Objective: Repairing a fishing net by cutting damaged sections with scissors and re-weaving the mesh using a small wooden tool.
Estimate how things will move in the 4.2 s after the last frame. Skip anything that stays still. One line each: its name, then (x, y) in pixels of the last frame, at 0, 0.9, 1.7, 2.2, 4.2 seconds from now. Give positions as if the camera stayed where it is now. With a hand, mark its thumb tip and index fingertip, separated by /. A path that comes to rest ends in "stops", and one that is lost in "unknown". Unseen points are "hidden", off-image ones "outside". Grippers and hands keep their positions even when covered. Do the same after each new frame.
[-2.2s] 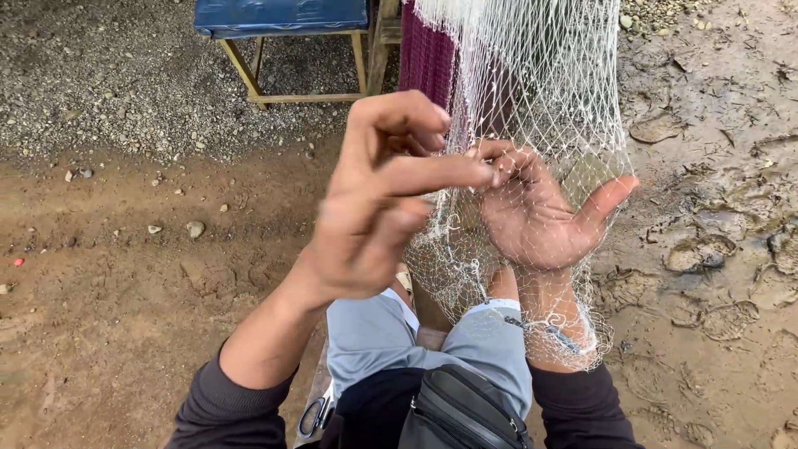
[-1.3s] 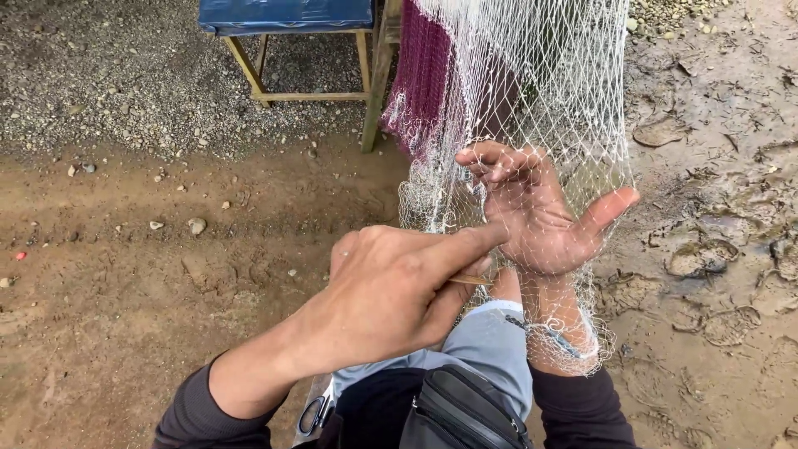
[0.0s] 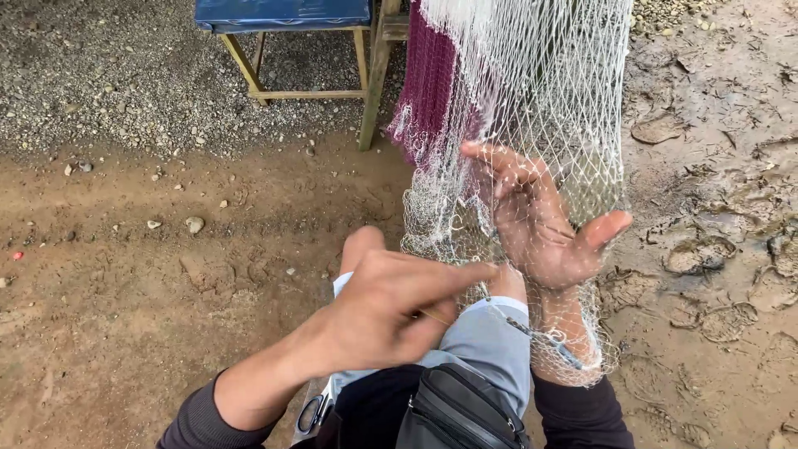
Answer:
white fishing net: (536, 168) (547, 163) (565, 168) (550, 171) (566, 172)
wooden netting needle: hidden (338, 280) (379, 303) (401, 308) (450, 266)
left hand: (446, 295)/(489, 269) (410, 224)/(449, 215) (430, 293)/(445, 272) (380, 244)/(406, 244) unknown
right hand: (627, 221)/(493, 196) (649, 227)/(504, 187) (664, 236)/(545, 193) (650, 222)/(540, 187) (677, 209)/(546, 211)

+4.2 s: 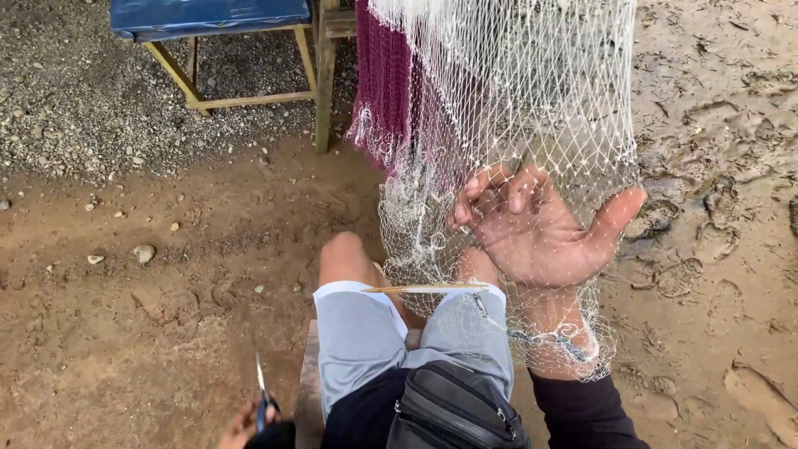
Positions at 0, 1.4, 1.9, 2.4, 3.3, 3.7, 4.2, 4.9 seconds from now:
white fishing net: (530, 168) (525, 176) (523, 172) (521, 171) (505, 171) (505, 172) (496, 174) (497, 175)
blue-handled scissors: hidden (394, 170) (399, 169) (398, 167) (396, 186) (395, 191) (392, 196) (392, 197)
right hand: (640, 194)/(516, 212) (631, 197)/(513, 200) (627, 202)/(517, 178) (624, 201)/(505, 196) (604, 212)/(494, 196) (599, 214)/(477, 208) (592, 218)/(469, 209) (587, 221)/(471, 196)

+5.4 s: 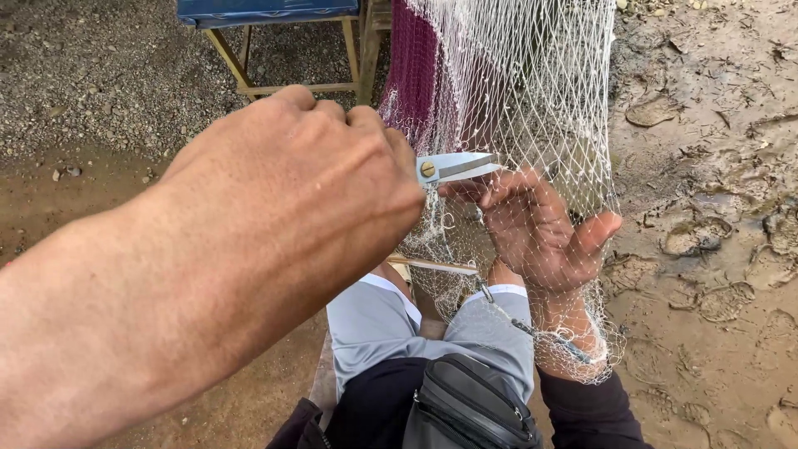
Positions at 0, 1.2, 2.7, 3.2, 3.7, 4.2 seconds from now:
blue-handled scissors: (424, 171) (420, 183) (399, 189) (393, 195) (402, 192) (407, 178)
left hand: (346, 176)/(343, 195) (350, 187)/(322, 184) (333, 204)/(369, 164) (337, 205)/(357, 174) (342, 205)/(370, 171) (350, 196)/(388, 154)
right hand: (620, 221)/(487, 204) (619, 221)/(498, 202) (675, 188)/(557, 206) (674, 187)/(556, 208) (656, 179)/(546, 208) (640, 173)/(539, 195)

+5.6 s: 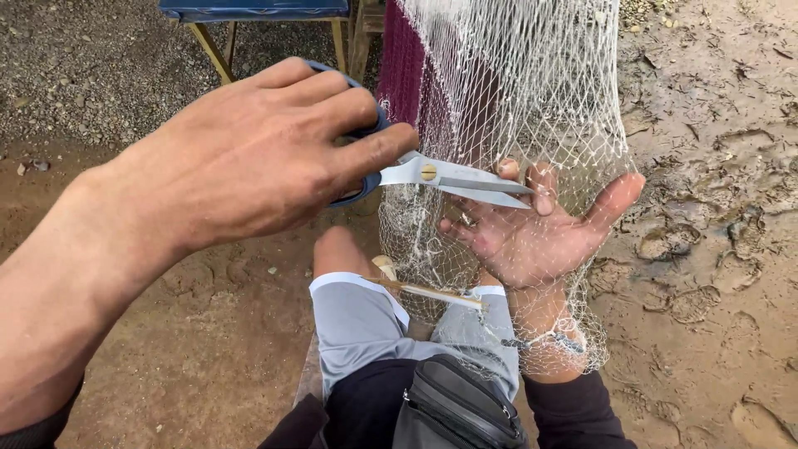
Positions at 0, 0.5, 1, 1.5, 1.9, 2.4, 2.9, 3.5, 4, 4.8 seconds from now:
white fishing net: (521, 162) (508, 163) (533, 163) (535, 167) (533, 164) (527, 160) (519, 159) (513, 163) (522, 168) (505, 160)
blue-handled scissors: (418, 171) (456, 195) (399, 182) (423, 192) (426, 192) (424, 192) (422, 198) (420, 205) (411, 198) (425, 156)
left hand: (340, 170)/(400, 136) (389, 179)/(449, 150) (364, 207)/(379, 146) (392, 218)/(396, 156) (388, 221)/(402, 160) (385, 212)/(401, 161) (383, 218)/(398, 169) (385, 231)/(394, 179) (405, 227)/(403, 173) (480, 186)/(452, 142)
right hand: (634, 176)/(545, 209) (621, 175)/(518, 168) (646, 192)/(545, 206) (633, 209)/(530, 210) (626, 226)/(532, 193) (618, 224)/(520, 211) (606, 226)/(510, 218) (600, 239)/(519, 202) (609, 219)/(522, 203) (513, 184)/(521, 152)

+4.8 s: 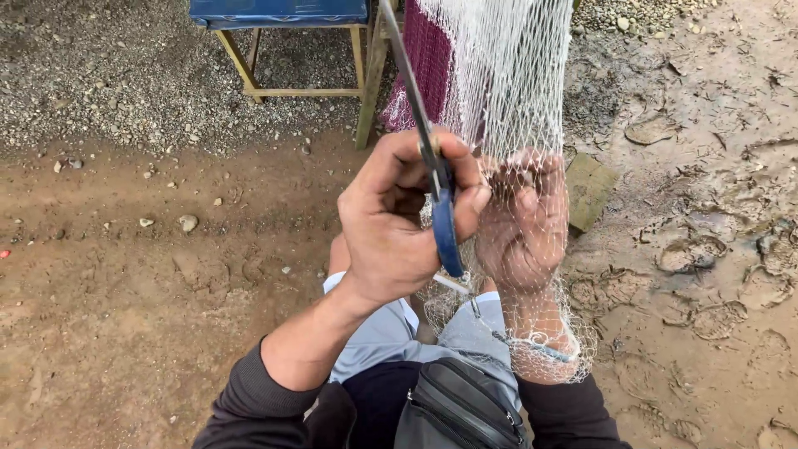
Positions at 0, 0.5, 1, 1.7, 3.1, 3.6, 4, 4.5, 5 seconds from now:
white fishing net: (514, 168) (501, 168) (499, 172) (496, 174) (504, 179) stops
blue-handled scissors: (433, 162) (418, 136) (432, 145) (416, 159) (406, 183) (404, 190) (410, 188) (411, 192) (408, 184)
left hand: (486, 193)/(459, 149) (470, 172)/(443, 119) (468, 184)/(435, 119) (455, 214)/(419, 134) (392, 192)/(390, 144) (378, 195)/(391, 152) (376, 184)/(393, 152) (383, 194)/(390, 157) (377, 185)/(389, 144)
right hand: (523, 191)/(532, 160) (513, 156)/(485, 160) (495, 168)/(490, 161) (502, 183)/(483, 175) (506, 173)/(511, 151) (508, 178)/(510, 152) (510, 180)/(520, 156) (504, 171)/(503, 155) (504, 176)/(506, 156)

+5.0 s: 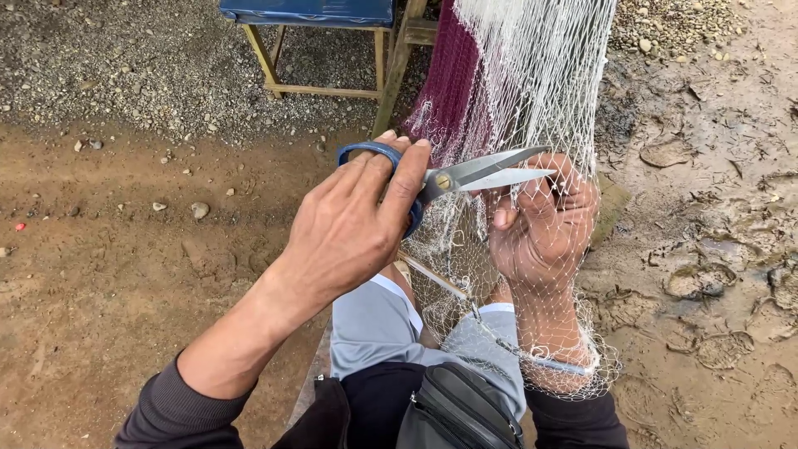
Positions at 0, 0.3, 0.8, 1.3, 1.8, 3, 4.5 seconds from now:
white fishing net: (530, 187) (530, 191) (535, 192) (536, 193) (538, 192) (527, 202) (590, 186)
blue-handled scissors: (436, 183) (438, 183) (442, 186) (440, 183) (436, 185) (498, 177) (339, 362)
left hand: (405, 182)/(422, 143) (412, 183)/(427, 141) (417, 184)/(431, 144) (410, 184)/(429, 143) (413, 185)/(423, 140) (507, 183)/(487, 142) (324, 390)/(328, 390)
right hand: (530, 183)/(532, 164) (530, 183)/(529, 166) (531, 182)/(529, 175) (539, 181)/(538, 166) (540, 183)/(542, 167) (495, 198)/(494, 208) (738, 220)/(605, 189)

